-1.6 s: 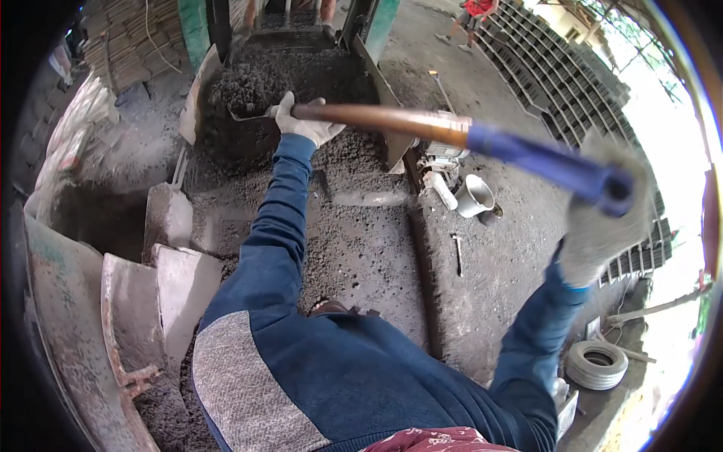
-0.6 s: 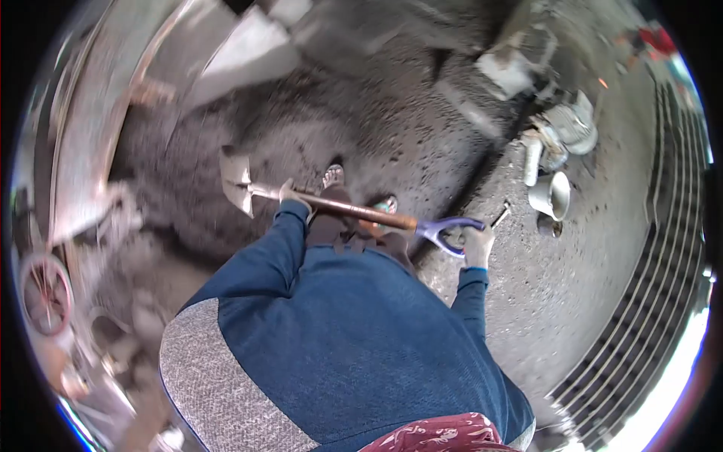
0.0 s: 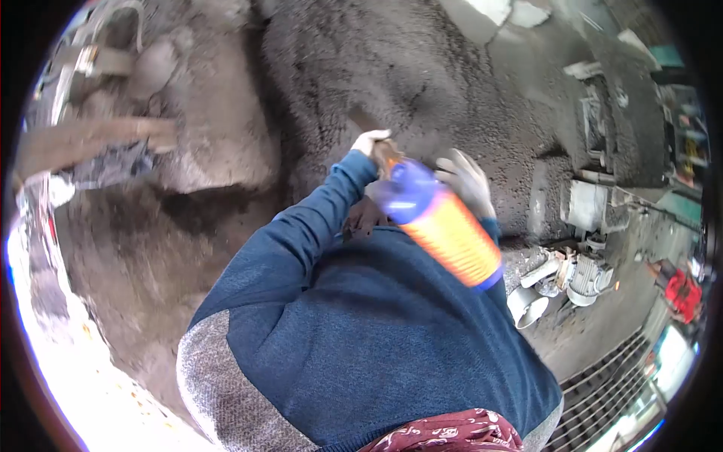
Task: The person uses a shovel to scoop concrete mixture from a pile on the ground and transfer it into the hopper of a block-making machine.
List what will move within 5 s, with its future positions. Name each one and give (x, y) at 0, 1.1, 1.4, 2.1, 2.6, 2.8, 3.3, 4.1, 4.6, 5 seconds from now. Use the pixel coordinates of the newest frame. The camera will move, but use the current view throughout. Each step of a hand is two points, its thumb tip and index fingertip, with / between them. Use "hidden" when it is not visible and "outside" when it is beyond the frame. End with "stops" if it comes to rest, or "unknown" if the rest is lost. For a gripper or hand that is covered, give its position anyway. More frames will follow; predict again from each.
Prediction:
shovel with wooden shaft and blue D-grip: (387, 156) (284, 198) (297, 97) (475, 45) outside (356, 68) (287, 137) (403, 82) outside (524, 46)
left hand: (390, 131)/(390, 141) (265, 336)/(276, 327) (249, 212)/(269, 211) (314, 85)/(326, 95) (303, 33)/(313, 41) (267, 180)/(277, 183) (251, 241)/(260, 241) (278, 150)/(294, 158) outside (364, 96)/(368, 85)
right hand: (460, 160)/(450, 156) (269, 188)/(273, 189) (294, 78)/(296, 81) (509, 24)/(506, 26) outside (361, 32)/(361, 36) (281, 120)/(284, 125) (413, 58)/(413, 61) (625, 23)/(621, 22) (540, 29)/(539, 33)

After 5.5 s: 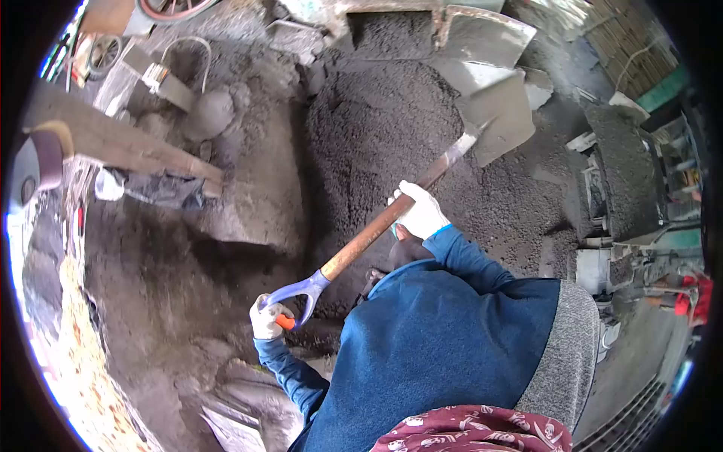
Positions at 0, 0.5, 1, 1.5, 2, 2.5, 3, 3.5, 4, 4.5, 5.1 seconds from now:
shovel with wooden shaft and blue D-grip: (398, 208) (375, 227) (452, 182) (441, 184) (391, 226) (366, 226) (307, 209) (319, 234) (361, 223) (364, 240) (323, 257)
left hand: (280, 306)/(278, 302) (268, 322)/(292, 324) (368, 338)/(375, 340) (349, 280)/(351, 289) (365, 220)/(372, 220) (365, 226)/(369, 226) (308, 218)/(310, 217) (319, 246)/(322, 246) (352, 228)/(357, 228) (358, 239)/(361, 237) (306, 253)/(311, 253)
right hand: (406, 187)/(402, 186) (384, 191)/(385, 194) (428, 187)/(428, 191) (420, 181)/(422, 189) (369, 218)/(373, 226) (403, 157)/(404, 149) (291, 144)/(291, 137) (314, 170)/(312, 165) (377, 132)/(371, 127) (414, 130)/(413, 126) (389, 148)/(388, 145)

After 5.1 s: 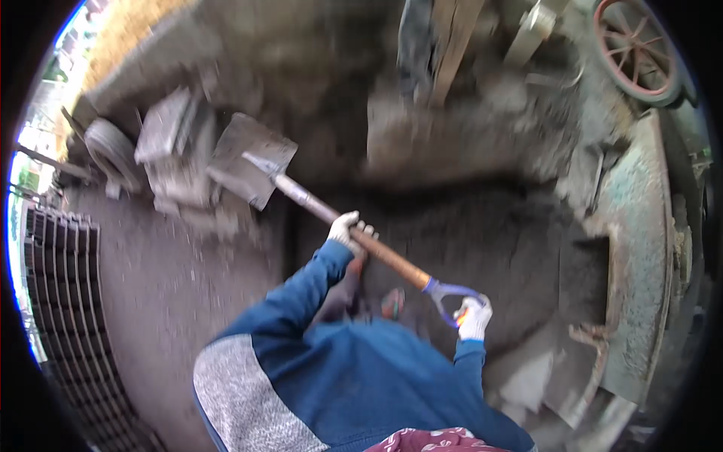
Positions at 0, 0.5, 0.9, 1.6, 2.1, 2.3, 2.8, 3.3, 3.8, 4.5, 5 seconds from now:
shovel with wooden shaft and blue D-grip: (352, 233) (388, 265) (374, 196) (380, 219) (405, 236) (371, 217) (392, 243) (386, 278) (317, 163) (374, 226) (408, 350)
left hand: (357, 213)/(357, 218) (392, 257)/(392, 261) (370, 194)/(369, 198) (370, 212)/(374, 216) (405, 233)/(406, 235) (363, 215)/(364, 217) (392, 236)/(393, 239) (372, 259)/(373, 264) (314, 138)/(311, 140) (361, 273)/(379, 269) (387, 393)/(397, 398)
right hand: (467, 299)/(471, 298) (451, 302)/(457, 303) (429, 185)/(434, 185) (437, 243)/(446, 234) (472, 235)/(479, 231) (424, 207)/(430, 203) (471, 249)/(476, 244) (490, 310)/(496, 306) (439, 266)/(442, 262) (414, 395)/(395, 377) (310, 412)/(309, 408)

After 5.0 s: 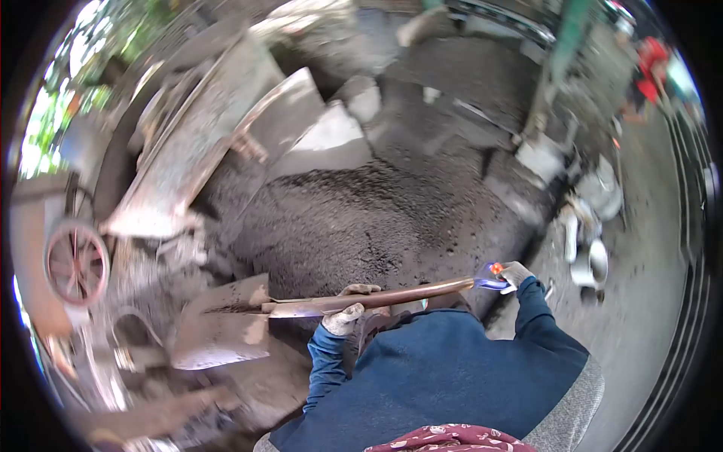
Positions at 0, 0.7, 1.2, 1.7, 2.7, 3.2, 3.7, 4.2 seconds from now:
shovel with wooden shaft and blue D-grip: (345, 303) (411, 261) (481, 194) (474, 129) (466, 183) (482, 142) (509, 107) (515, 99)
left hand: (359, 310)/(365, 289) (419, 284)/(430, 291) (474, 152)/(494, 178) (468, 96)/(485, 116) (485, 166)/(479, 175) (504, 118)/(500, 123) (516, 73)/(514, 85) (479, 80)/(524, 112)
right hand: (495, 274)/(497, 275) (466, 409)/(465, 407) (485, 385)/(480, 383) (478, 290)/(477, 290) (398, 373)/(398, 367) (430, 278)/(433, 276) (513, 270)/(518, 280) unknown

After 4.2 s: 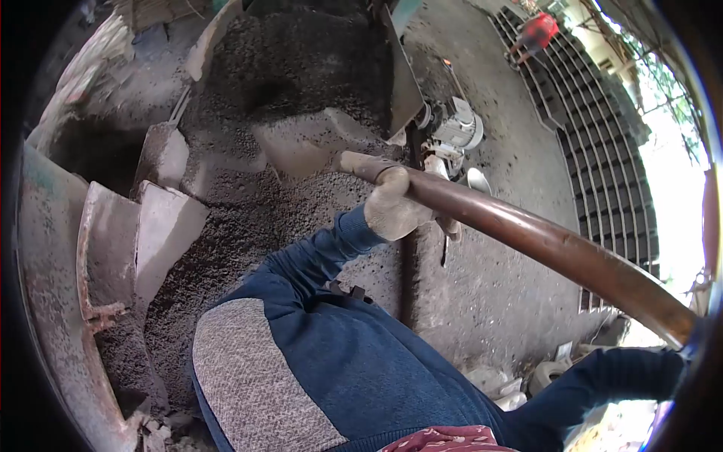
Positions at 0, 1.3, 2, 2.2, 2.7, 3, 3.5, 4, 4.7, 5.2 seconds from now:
shovel with wooden shaft and blue D-grip: (463, 203) (354, 172) (344, 301) (344, 336) (332, 422) (325, 432) (316, 422) (289, 406) (264, 340) (232, 388)
left hand: (384, 165)/(455, 190) (363, 129)/(358, 134) (338, 289)/(343, 295) (312, 326)/(320, 331) (303, 406)/(310, 406) outside outside/(409, 449) (349, 451)/(355, 446) (306, 429)/(314, 422) outside/(304, 448)

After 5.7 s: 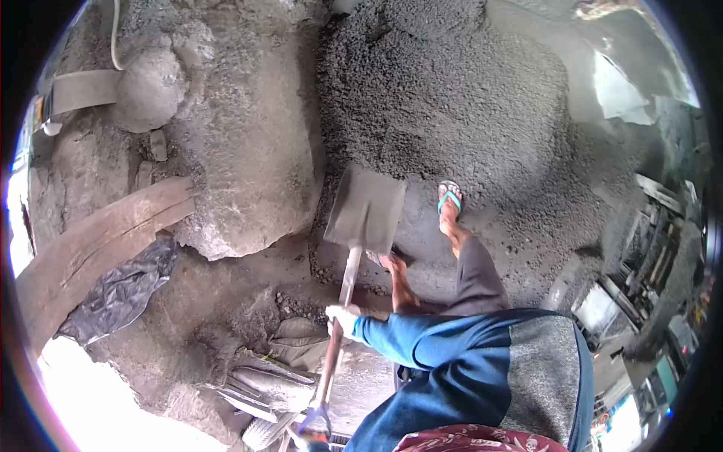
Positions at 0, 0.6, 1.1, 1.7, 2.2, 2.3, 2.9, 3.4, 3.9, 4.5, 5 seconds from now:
shovel with wooden shaft and blue D-grip: (340, 321) (427, 236) (682, 274) (589, 363) (349, 340) (336, 340) (398, 257) (658, 266) (648, 349) (599, 314) (585, 296)
left hand: (313, 371)/(321, 371) (323, 321)/(336, 332) (569, 292)/(558, 259) (447, 370)/(438, 355) (321, 399)/(332, 396) (318, 388)/(329, 385) (321, 344)/(334, 351) (508, 242)/(504, 224) (574, 347)/(586, 333) (560, 322)/(559, 314) (549, 140)/(544, 149)
right hand: (333, 298)/(335, 302) (431, 203)/(432, 205) (696, 250)/(692, 251) (642, 334)/(639, 332) (334, 326)/(336, 328) (323, 323)/(325, 324) (400, 219)/(402, 223) (679, 247)/(677, 246) (664, 339)/(663, 335) (552, 360)/(560, 350) unknown

